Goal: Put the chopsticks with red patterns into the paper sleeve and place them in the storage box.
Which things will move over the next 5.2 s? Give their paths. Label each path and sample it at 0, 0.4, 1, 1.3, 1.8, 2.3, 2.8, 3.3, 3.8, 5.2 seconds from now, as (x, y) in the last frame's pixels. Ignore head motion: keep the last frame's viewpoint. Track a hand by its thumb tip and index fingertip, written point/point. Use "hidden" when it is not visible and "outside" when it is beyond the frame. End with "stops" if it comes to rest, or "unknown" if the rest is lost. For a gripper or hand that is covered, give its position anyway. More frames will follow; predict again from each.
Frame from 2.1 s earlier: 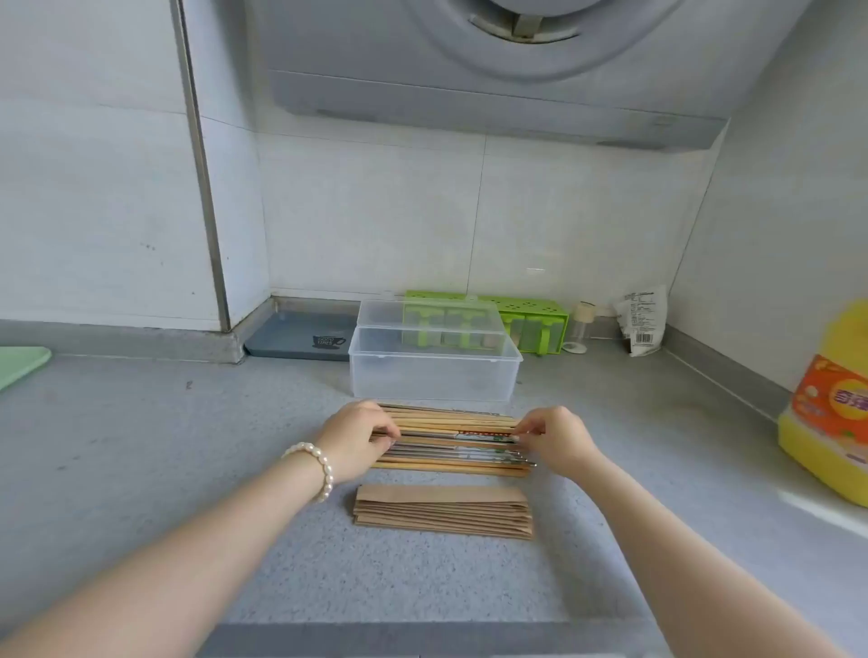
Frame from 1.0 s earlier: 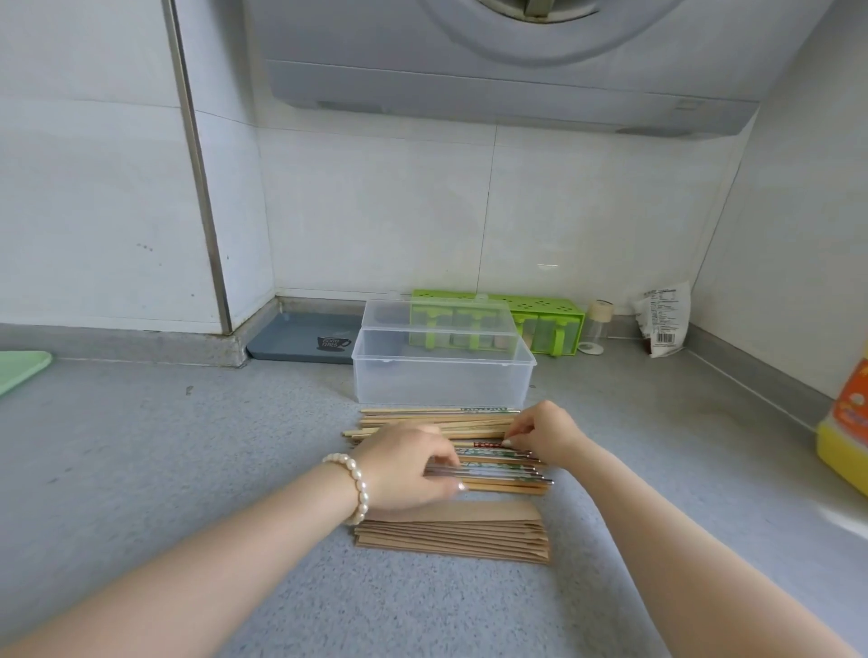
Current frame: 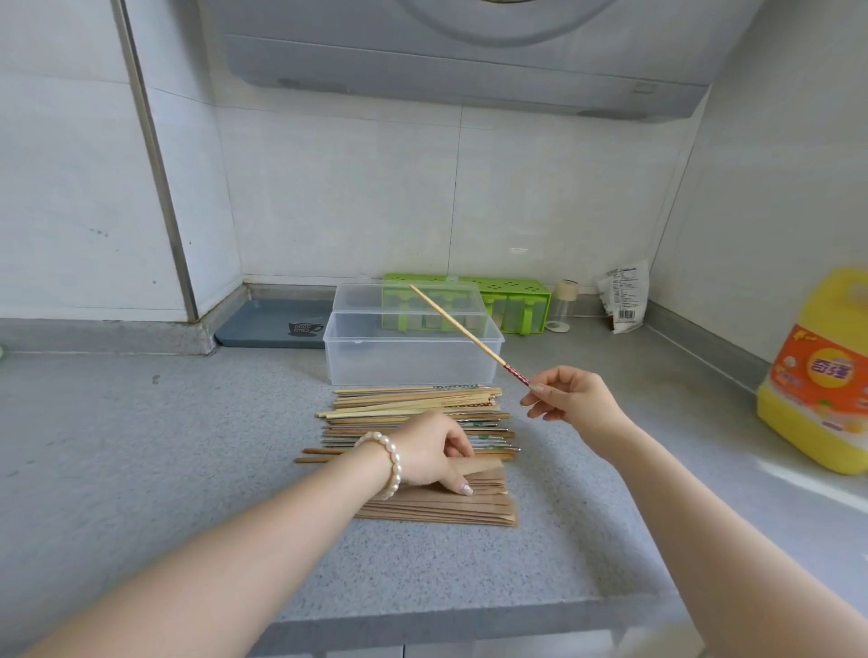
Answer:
red-patterned wooden chopstick: (472, 338) (481, 336) (518, 338) (521, 361) (513, 363) (478, 394) (390, 428) (360, 420) (360, 413) (368, 420)
brown paper sleeve: (431, 475) (392, 416) (364, 424) (366, 411) (366, 414) (362, 445) (375, 433) (333, 437) (329, 435) (340, 437)
left hand: (474, 488)/(474, 453) (433, 394)/(440, 402) (427, 418)/(404, 402) (423, 407)/(407, 399) (423, 405)/(416, 395) (420, 400)/(420, 425) (428, 387)/(429, 410) (390, 392)/(385, 411) (385, 404)/(384, 409) (403, 406)/(404, 413)
right hand: (534, 389)/(533, 390) (539, 384)/(529, 375) (590, 322)/(579, 330) (597, 326)/(584, 337) (585, 324)/(571, 337) (540, 353)/(532, 353) (457, 384)/(461, 389) (492, 387)/(492, 390) (469, 399)/(469, 397) (568, 293)/(561, 311)

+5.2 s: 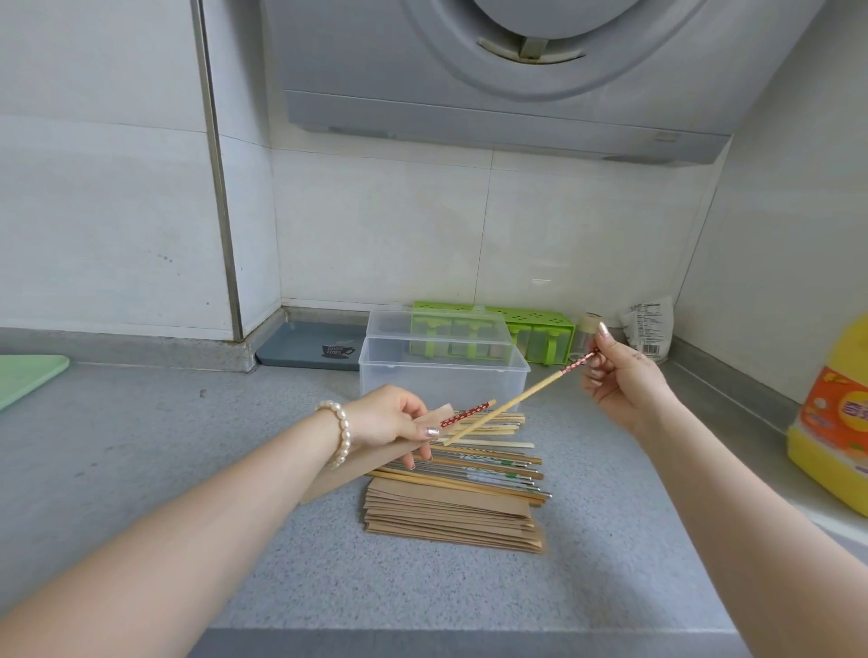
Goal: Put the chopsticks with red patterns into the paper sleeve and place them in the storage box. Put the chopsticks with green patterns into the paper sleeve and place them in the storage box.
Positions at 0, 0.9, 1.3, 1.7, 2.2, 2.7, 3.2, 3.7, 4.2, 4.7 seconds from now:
red-patterned wooden chopstick: (407, 441) (422, 444) (418, 448) (412, 442) (429, 429) (501, 348) (436, 402) stops
red-patterned wooden chopstick: (521, 399) (445, 432) (422, 451) (414, 446) (432, 433) (500, 352) (436, 404) stops
brown paper sleeve: (377, 456) (392, 461) (392, 460) (384, 458) (400, 440) (481, 349) (422, 401) stops
left hand: (436, 430)/(436, 436) (459, 432)/(456, 438) (457, 434)/(454, 441) (448, 428)/(446, 437) (456, 404)/(453, 414) (421, 374)/(420, 354) (407, 380)/(416, 361) (402, 388)/(416, 369) (458, 463)/(453, 460) (450, 434)/(443, 409)
right hand: (595, 328)/(588, 345) (521, 372)/(515, 385) (483, 393)/(482, 407) (535, 375)/(501, 382) (510, 405)/(506, 401) (570, 349)/(571, 344) (494, 348)/(496, 365) (511, 392)/(503, 387) (511, 460)/(514, 457) (488, 428)/(483, 419)

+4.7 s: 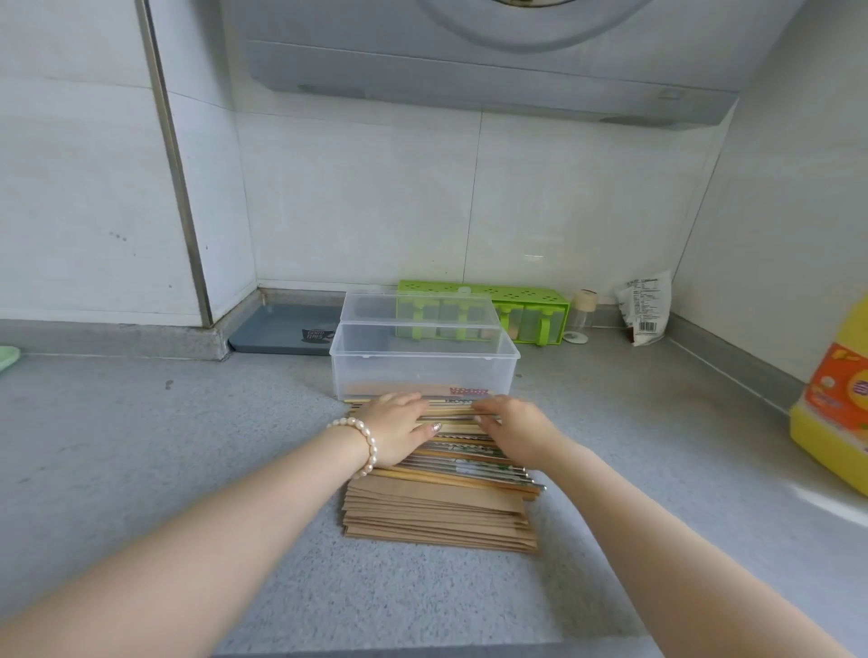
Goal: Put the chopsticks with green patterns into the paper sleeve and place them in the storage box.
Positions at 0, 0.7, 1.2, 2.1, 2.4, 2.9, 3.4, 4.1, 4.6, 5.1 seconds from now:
green-patterned wooden chopstick: hidden (435, 407) (432, 406) (448, 362) (481, 335) (483, 348) (492, 364) (597, 303) (544, 311) (538, 306)
brown paper sleeve: (437, 491) (437, 491) (437, 491) (438, 506) (435, 496) (434, 496) (429, 491) (429, 423) (398, 434) (394, 432)
left hand: (437, 423)/(430, 396) (434, 415)/(428, 411) (427, 415)/(430, 415) (470, 520)/(464, 479) (470, 509)/(469, 482) (479, 503)/(469, 472) (474, 470)/(460, 478) (458, 394)/(456, 412) (473, 442)/(464, 410) (464, 452)/(473, 426)
right hand: (478, 415)/(473, 405) (493, 392)/(483, 391) (472, 406)/(481, 406) (516, 394)/(532, 396) (540, 385)/(553, 394) (542, 396)/(548, 408) (550, 410)/(549, 422) (490, 386)/(532, 406) (479, 433)/(519, 402) (468, 443)/(509, 403)

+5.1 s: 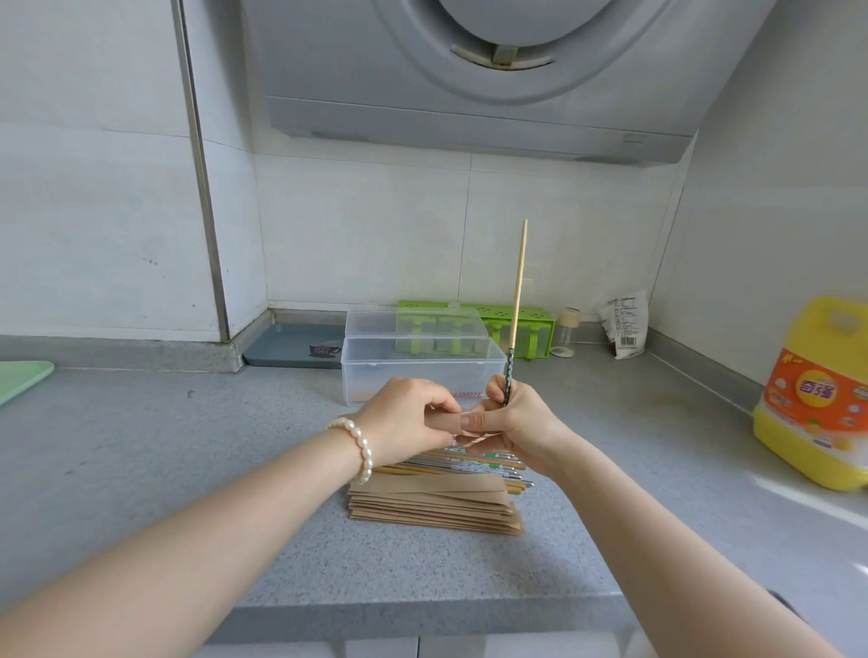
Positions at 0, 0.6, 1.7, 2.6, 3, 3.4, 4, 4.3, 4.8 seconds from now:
green-patterned wooden chopstick: (515, 312) (511, 310) (509, 405) (473, 321) (460, 325) (468, 329) (486, 332) (504, 414) (486, 424)
brown paper sleeve: (397, 425) (380, 417) (370, 420) (399, 429) (391, 432) (391, 436) (381, 432) (368, 421) (376, 437)
left hand: (458, 439)/(465, 417) (435, 425)/(439, 401) (420, 423)/(422, 396) (452, 447)/(458, 414) (448, 449)/(454, 416) (452, 445)/(457, 417) (434, 431)/(438, 408) (419, 421)/(421, 398) (429, 437)/(435, 410)
right hand: (461, 433)/(496, 397) (490, 376)/(513, 410) (570, 397)/(606, 420) (467, 426)/(500, 402) (454, 435)/(486, 404) (456, 441)/(490, 408) (514, 372)/(524, 419) (562, 408)/(597, 432) (553, 408)/(588, 421)

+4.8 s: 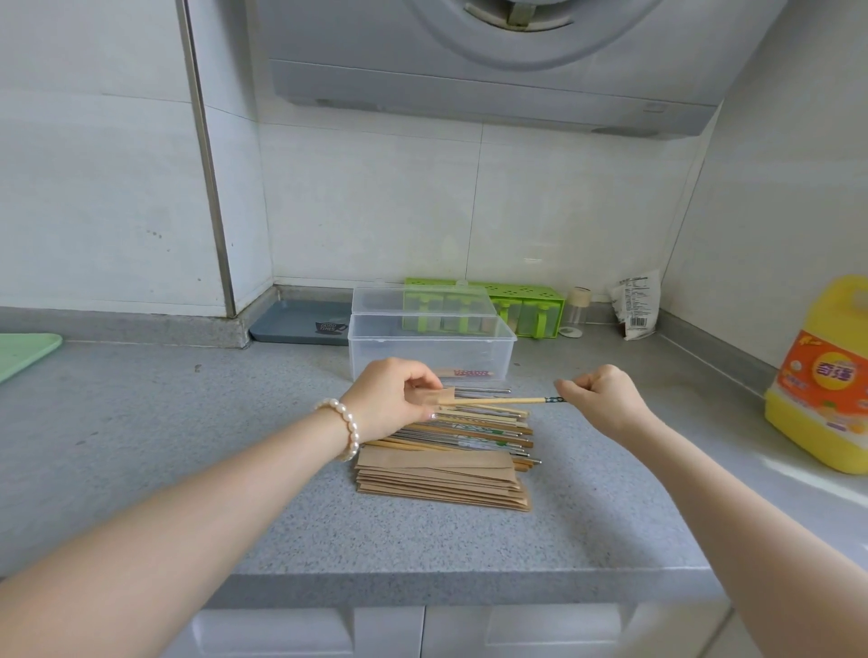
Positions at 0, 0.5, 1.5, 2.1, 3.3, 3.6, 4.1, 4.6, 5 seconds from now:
green-patterned wooden chopstick: (495, 402) (488, 418) (406, 434) (393, 399) (400, 411) (403, 414) (398, 415) (382, 404) (379, 414)
green-patterned wooden chopstick: hidden hidden hidden hidden (442, 386) (443, 387) (438, 379) (483, 369) (478, 380)
brown paper sleeve: (384, 412) (390, 442) (385, 436) (374, 407) (376, 420) (382, 420) (376, 421) (360, 413) (355, 419)
left hand: (437, 413)/(444, 387) (435, 421)/(441, 412) (424, 415)/(432, 408) (405, 379)/(407, 382) (419, 396)/(417, 397) (413, 418)/(419, 402) (406, 421)/(411, 404) (400, 408)/(406, 391) (395, 417)/(404, 400)
right hand: (563, 387)/(599, 400) (563, 387)/(594, 388) (537, 337)/(516, 357) (472, 424)/(473, 397) (487, 388)/(490, 389) (484, 395)/(485, 393) (487, 384)/(489, 383) (565, 365)/(560, 360) (563, 361)/(557, 360)

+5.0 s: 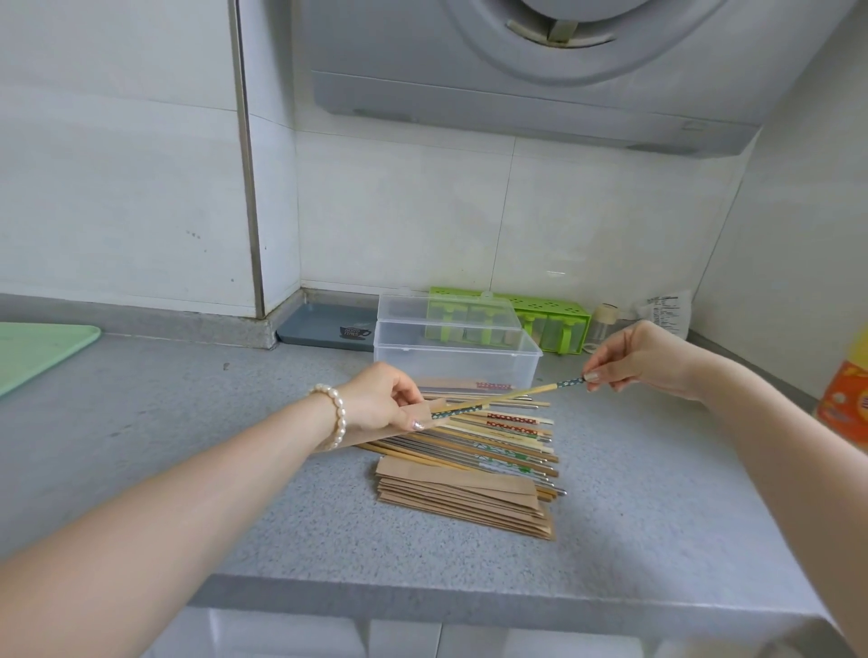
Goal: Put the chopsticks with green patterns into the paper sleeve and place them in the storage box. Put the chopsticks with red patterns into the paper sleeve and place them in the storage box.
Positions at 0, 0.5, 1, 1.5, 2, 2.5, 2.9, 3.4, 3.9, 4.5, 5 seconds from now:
green-patterned wooden chopstick: (404, 423) (422, 428) (419, 429) (420, 422) (450, 366) (476, 336) (446, 376) stops
green-patterned wooden chopstick: (509, 396) (451, 422) (423, 433) (423, 427) (453, 370) (477, 340) (446, 379) stops
brown paper sleeve: (381, 427) (398, 437) (402, 438) (400, 431) (434, 369) (460, 335) (432, 374) stops
brown paper sleeve: (457, 478) (457, 478) (457, 478) (457, 478) (457, 478) (457, 478) (457, 478) (460, 480) (458, 480) (430, 436) (405, 439)
red-patterned wooden chopstick: (468, 414) (468, 414) (468, 414) (468, 414) (468, 414) (468, 414) (468, 414) (468, 414) (468, 414) (462, 409) (498, 349)
left hand: (419, 428)/(429, 411) (451, 429)/(458, 412) (450, 432)/(457, 416) (446, 427)/(451, 411) (464, 376)/(466, 360) (434, 354)/(431, 338) (423, 357)/(421, 342) (499, 480)/(489, 464) (499, 489)/(497, 467) (476, 420)/(465, 418) (458, 399)/(464, 407)
right hand: (593, 381)/(587, 379) (528, 397)/(521, 382) (486, 412)/(476, 398) (494, 365)/(488, 377) (522, 355)/(521, 355) (537, 325)/(539, 327) (510, 334)/(515, 333) (529, 451)/(530, 449) (537, 423)/(532, 422) (524, 426)/(524, 425) (588, 342)/(585, 344)

